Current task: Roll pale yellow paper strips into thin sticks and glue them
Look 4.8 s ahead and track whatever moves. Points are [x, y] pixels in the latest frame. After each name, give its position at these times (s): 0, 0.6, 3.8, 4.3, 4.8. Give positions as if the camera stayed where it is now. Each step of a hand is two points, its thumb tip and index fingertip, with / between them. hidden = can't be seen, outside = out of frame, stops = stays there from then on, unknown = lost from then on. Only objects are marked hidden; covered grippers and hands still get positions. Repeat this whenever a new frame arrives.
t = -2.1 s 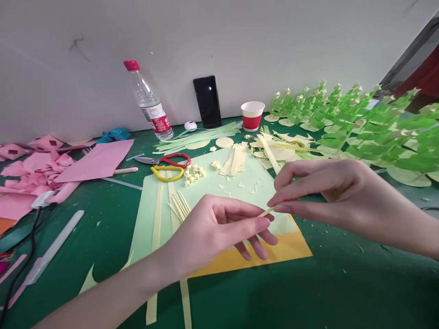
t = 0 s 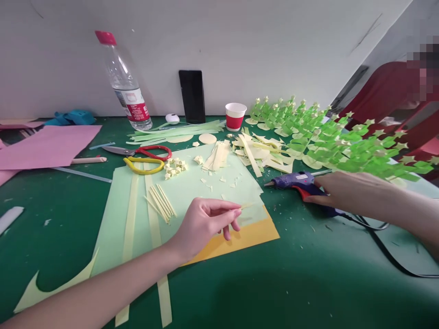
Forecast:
pale yellow rolled paper stick: [240, 208] [234, 205] [231, 211] stops
blue hot glue gun: [307, 186] [325, 164] hidden hidden hidden
right hand: [302, 195]/[332, 199] [328, 181]/[328, 186] unknown

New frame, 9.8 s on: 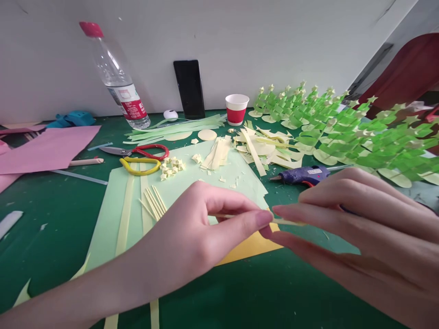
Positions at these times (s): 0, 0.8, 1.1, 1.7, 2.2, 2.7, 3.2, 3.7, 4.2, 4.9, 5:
pale yellow rolled paper stick: [264, 219] hidden [261, 210] [220, 168] [197, 162] [163, 198] [158, 208] [158, 208] hidden hidden hidden
pale yellow paper strip: hidden hidden hidden hidden hidden hidden hidden hidden [220, 153] [254, 167] [258, 162]
left hand: [265, 213]/[267, 254] [283, 221]/[272, 264] [268, 202]/[263, 244] [226, 172]/[230, 185] [211, 166]/[209, 167] [172, 202]/[175, 211] [165, 194]/[180, 201] [186, 179]/[187, 186] [223, 169]/[222, 162] [233, 152]/[219, 149] [220, 141]/[209, 141]
right hand: [292, 217]/[286, 223] [310, 222]/[296, 229] [308, 207]/[291, 181] [278, 159]/[274, 167] [259, 171]/[264, 177] [247, 176]/[250, 184] [248, 171]/[246, 183] [239, 173]/[269, 186] [253, 175]/[231, 161] [244, 160]/[244, 179] [246, 160]/[248, 179]

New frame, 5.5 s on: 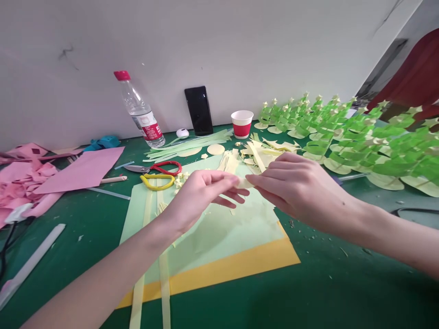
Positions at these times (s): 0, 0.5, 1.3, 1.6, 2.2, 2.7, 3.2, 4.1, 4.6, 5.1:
pale yellow paper strip: [251, 182] [244, 187] [254, 199] [266, 198] [255, 191] [268, 213] [267, 221] [269, 231] [267, 223] [262, 249]
left hand: [245, 174]/[249, 188] [229, 181]/[230, 191] [244, 193]/[247, 205] [241, 183]/[246, 194] [239, 185]/[249, 186] [256, 209]/[263, 208] [257, 222]/[259, 219] [270, 233]/[260, 230] [259, 211]/[261, 214] [270, 232]/[253, 234]

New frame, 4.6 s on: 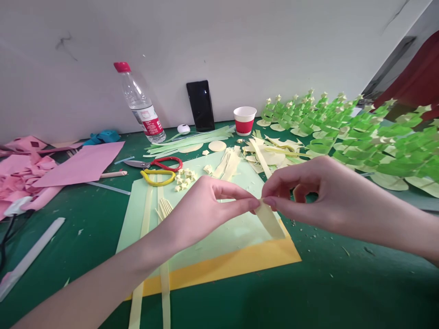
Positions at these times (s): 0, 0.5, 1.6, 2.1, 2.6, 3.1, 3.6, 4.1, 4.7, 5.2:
pale yellow paper strip: [270, 220] [266, 247] [261, 237] [266, 253] [266, 271] [269, 274] [276, 273] [284, 273] [285, 270] [287, 266]
left hand: [263, 208]/[264, 212] [273, 230]/[256, 231] [272, 217]/[276, 224] [282, 233]/[281, 229] [294, 244]/[283, 237] [301, 253]/[286, 240] [294, 236]/[288, 243] [299, 239]/[296, 250] [314, 257]/[298, 245] [314, 268]/[291, 253]
right hand: [268, 204]/[262, 217] [252, 208]/[255, 213] [267, 205]/[267, 218] [263, 211]/[263, 224] [265, 213]/[271, 227] [267, 220]/[276, 232] [273, 212]/[273, 223] [280, 220]/[281, 230] [281, 217]/[287, 227] [280, 219]/[286, 227]

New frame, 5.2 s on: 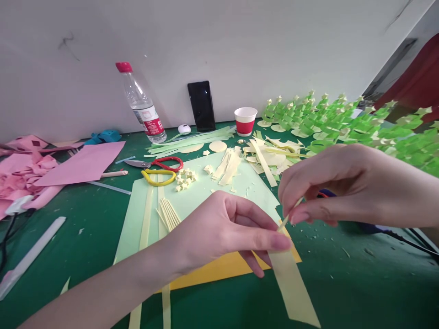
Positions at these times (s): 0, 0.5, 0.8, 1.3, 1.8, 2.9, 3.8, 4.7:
pale yellow paper strip: [288, 267] [280, 247] [283, 237] [284, 229] [289, 231] [238, 182] [235, 199] [252, 266]
left hand: [314, 269]/[292, 254] [312, 262]/[293, 250] [312, 241]/[305, 250] [303, 260]/[294, 242] [296, 261]/[305, 253] [268, 193]/[261, 202] [272, 201]/[251, 215] [278, 279]/[288, 289]
right hand: [281, 219]/[287, 228] [282, 215]/[288, 226] [287, 207]/[284, 214] [292, 214]/[291, 222] [284, 211]/[286, 224] [257, 230]/[267, 239] [255, 228]/[268, 247] [273, 295]/[282, 311]

